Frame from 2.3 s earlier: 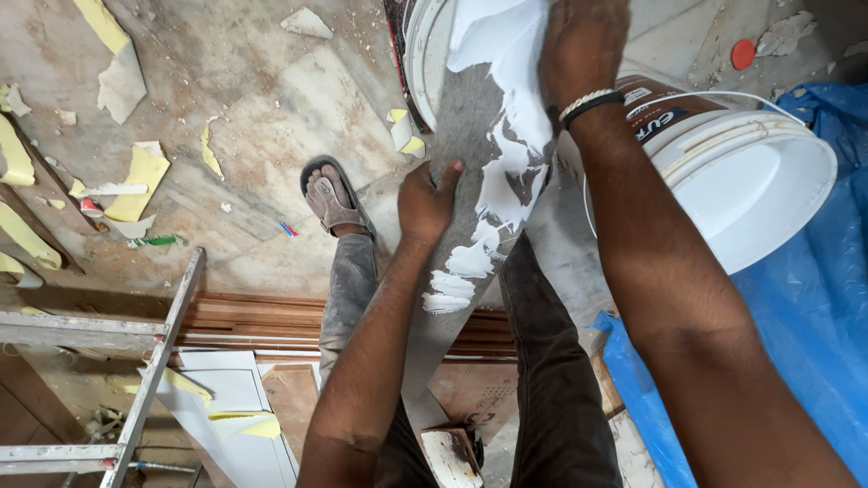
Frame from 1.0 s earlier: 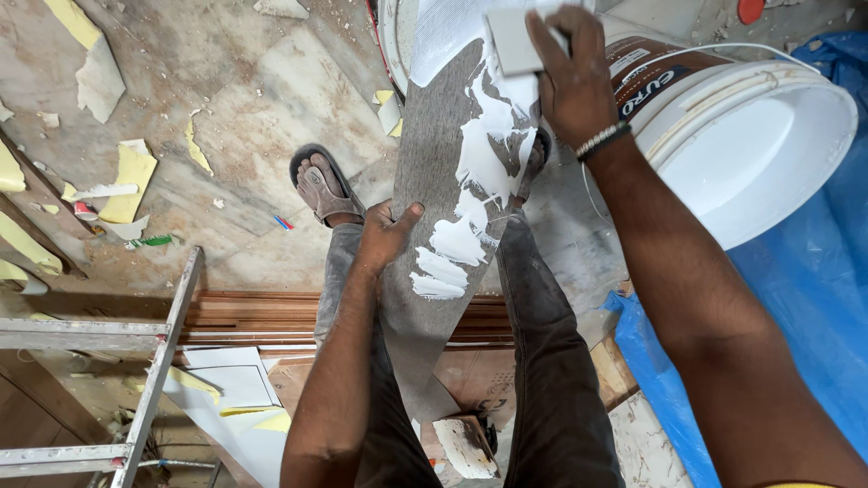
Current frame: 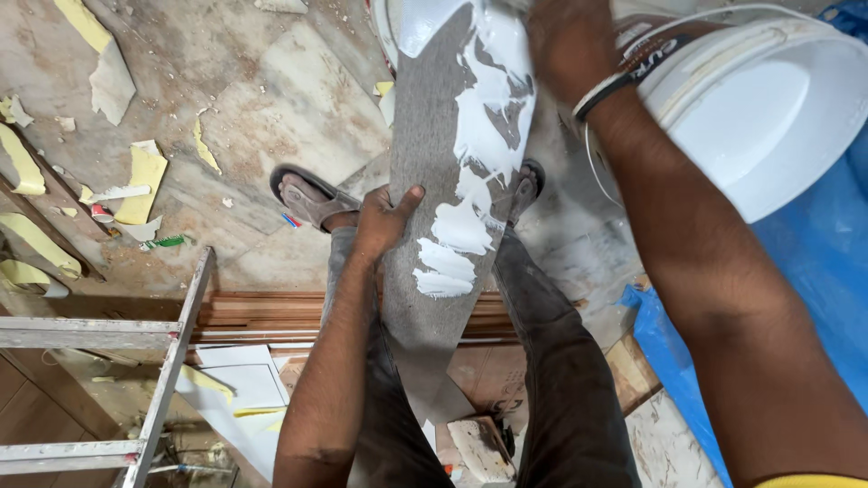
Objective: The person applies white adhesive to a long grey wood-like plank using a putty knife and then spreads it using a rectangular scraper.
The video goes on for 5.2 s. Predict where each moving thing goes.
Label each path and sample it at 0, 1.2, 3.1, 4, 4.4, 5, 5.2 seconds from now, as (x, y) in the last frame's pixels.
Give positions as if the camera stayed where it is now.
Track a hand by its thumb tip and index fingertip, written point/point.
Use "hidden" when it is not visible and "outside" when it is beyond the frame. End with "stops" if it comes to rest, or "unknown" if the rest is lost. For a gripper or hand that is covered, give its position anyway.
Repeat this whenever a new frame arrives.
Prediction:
long grey wood-like plank: (450, 203) (448, 210) (447, 213) (451, 215) (447, 220) stops
white rectangular scraper: (517, 7) hidden hidden (499, 248) (483, 213) (456, 155) (499, 215)
left hand: (418, 190)/(419, 197) (430, 178)/(427, 182) (416, 266)/(418, 260) (419, 258)/(416, 246) (421, 253)/(420, 246) (425, 248)/(420, 251) (420, 242)/(420, 235)
right hand: (531, 28)/(535, 21) (480, 41)/(485, 50) (518, 76)/(522, 71) (523, 267)/(512, 239) (491, 67)/(492, 67) (472, 177)/(463, 146) (516, 234)/(504, 206)

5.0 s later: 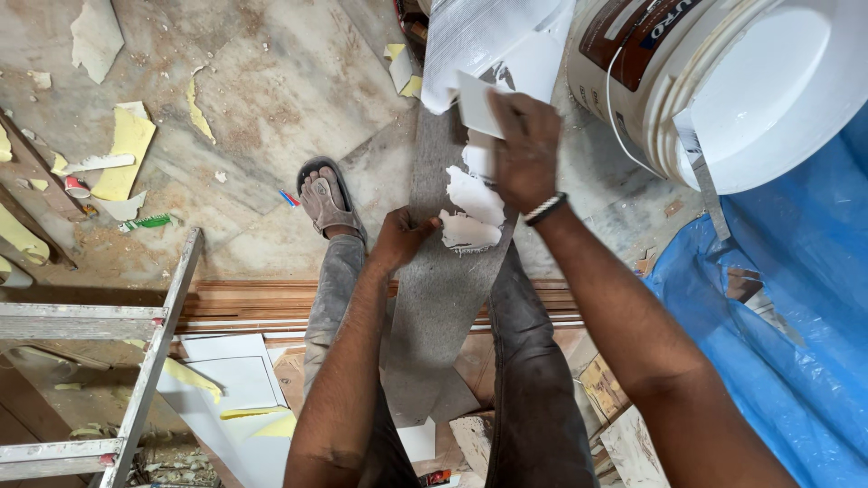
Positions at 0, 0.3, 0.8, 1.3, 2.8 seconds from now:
long grey wood-like plank: (464, 197) (460, 195) (449, 183) (459, 193) (460, 184)
white rectangular scraper: (481, 106) (517, 182) (539, 95) hidden hidden
left hand: (438, 220)/(431, 225) (433, 213)/(431, 208) (429, 210)/(423, 203) (424, 264)/(423, 259) (420, 249)/(417, 242)
right hand: (496, 132)/(491, 94) (533, 202)/(523, 170) (551, 119)/(552, 92) (512, 74)/(519, 52) unknown

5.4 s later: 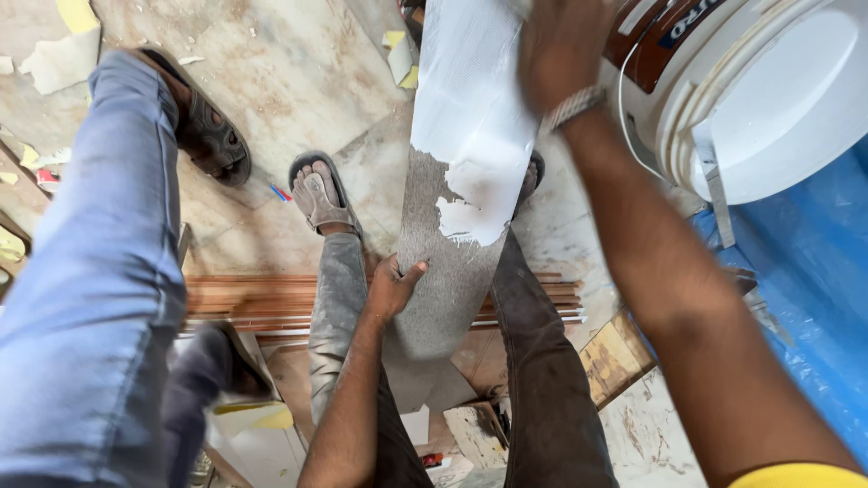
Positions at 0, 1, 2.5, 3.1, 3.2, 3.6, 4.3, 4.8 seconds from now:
long grey wood-like plank: (461, 190) (436, 166) (457, 190) (461, 252) (462, 253) (458, 241) stops
white rectangular scraper: hidden (547, 171) hidden (399, 224) (421, 222) (508, 290) (448, 191) (501, 311)
left hand: (425, 264)/(422, 258) (415, 212)/(381, 212) (435, 260)/(410, 260) (436, 282)/(414, 277) (433, 281)/(412, 278) (429, 283)/(415, 280) (431, 298)/(418, 291) (424, 293)/(416, 289)

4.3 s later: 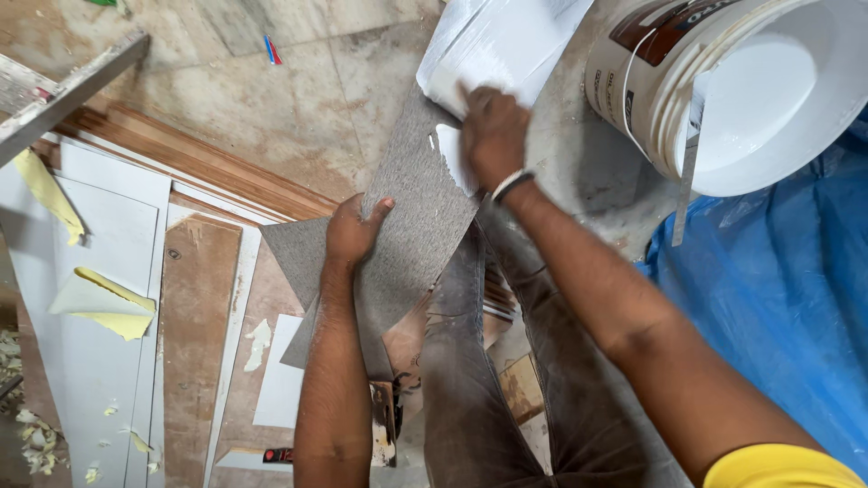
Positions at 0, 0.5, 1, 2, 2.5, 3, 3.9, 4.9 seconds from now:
long grey wood-like plank: (431, 163) (433, 169) (443, 159) (434, 169) (431, 175) (436, 190) (432, 203) (444, 173)
white rectangular scraper: (453, 87) (453, 246) (456, 222) (461, 174) (501, 176) (493, 69) (462, 258) (528, 7)
left hand: (391, 200)/(376, 200) (384, 199)/(373, 202) (385, 194)/(375, 198) (402, 178)/(396, 189) (407, 185)/(381, 183) (401, 231)/(383, 215) (384, 215)/(370, 209) (403, 198)/(401, 201)
right hand: (471, 113)/(465, 73) (473, 263)/(462, 233) unknown

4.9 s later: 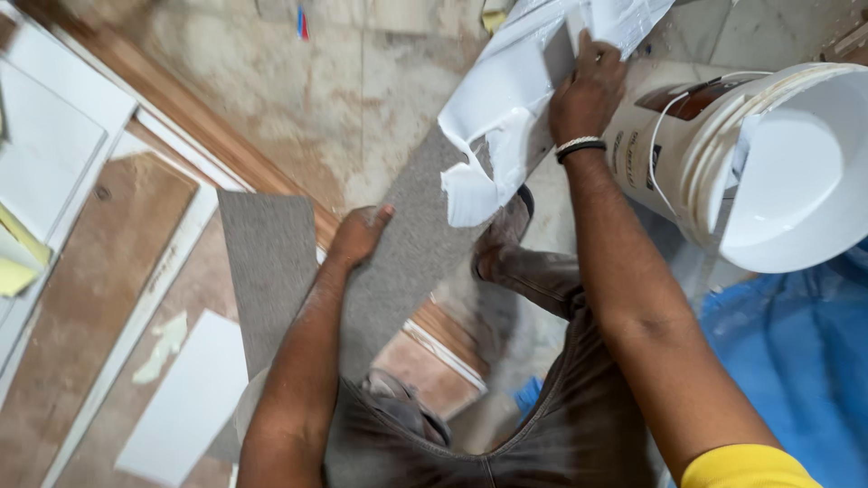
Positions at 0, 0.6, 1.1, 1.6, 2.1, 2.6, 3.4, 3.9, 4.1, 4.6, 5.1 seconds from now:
long grey wood-like plank: (448, 190) (421, 205) (415, 194) (404, 198) (410, 196) (414, 195) (405, 199) (399, 201) (395, 204) (383, 225) (385, 209)
white rectangular scraper: (576, 30) (411, 154) (461, 224) (536, 97) (451, 225) (539, 104) (398, 273) (530, 113) (512, 101) (370, 196) (424, 229)
left hand: (396, 201)/(392, 212) (396, 184)/(394, 195) (377, 179)/(361, 199) (350, 207)/(344, 208) (361, 199)/(351, 194) (363, 203)/(352, 199) (370, 198)/(359, 193) (356, 227)/(336, 203) (354, 231)/(333, 205) (349, 221)/(337, 199) (339, 241)/(315, 229)
right hand: (572, 63)/(589, 9) (419, 182)/(415, 137) (465, 228)/(463, 209) (536, 110)/(543, 75) (459, 241)/(455, 211) (548, 116)/(551, 75) (414, 282)/(404, 257) (529, 119)/(535, 94) (507, 108)/(518, 70) (378, 211)/(373, 177) (428, 243)/(434, 228)

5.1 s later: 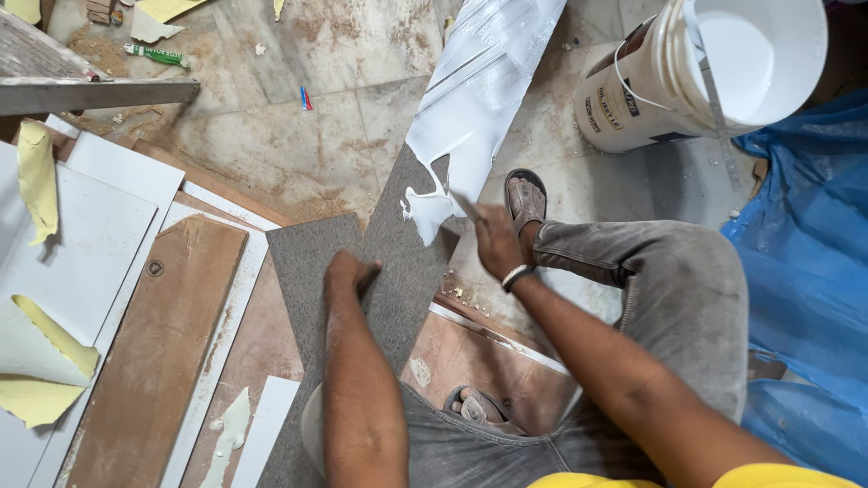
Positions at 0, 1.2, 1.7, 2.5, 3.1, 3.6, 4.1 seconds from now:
long grey wood-like plank: (418, 217) (371, 287) (342, 288) (378, 287) (414, 254) (407, 270) (352, 309)
white rectangular scraper: (464, 205) (433, 225) (423, 203) (446, 225) (475, 230) (505, 42) (455, 103)
left hand: (385, 260)/(357, 261) (250, 479)/(255, 480) outside/(281, 483) (286, 419)/(304, 360) (300, 371)/(327, 325) (318, 380)/(341, 339) (337, 350)/(357, 313)
right hand: (472, 213)/(471, 203) (438, 224)/(440, 222) (432, 205)/(432, 201) (454, 223)/(455, 220) (492, 230)/(480, 234) (512, 41)/(513, 40) (460, 104)/(461, 100)

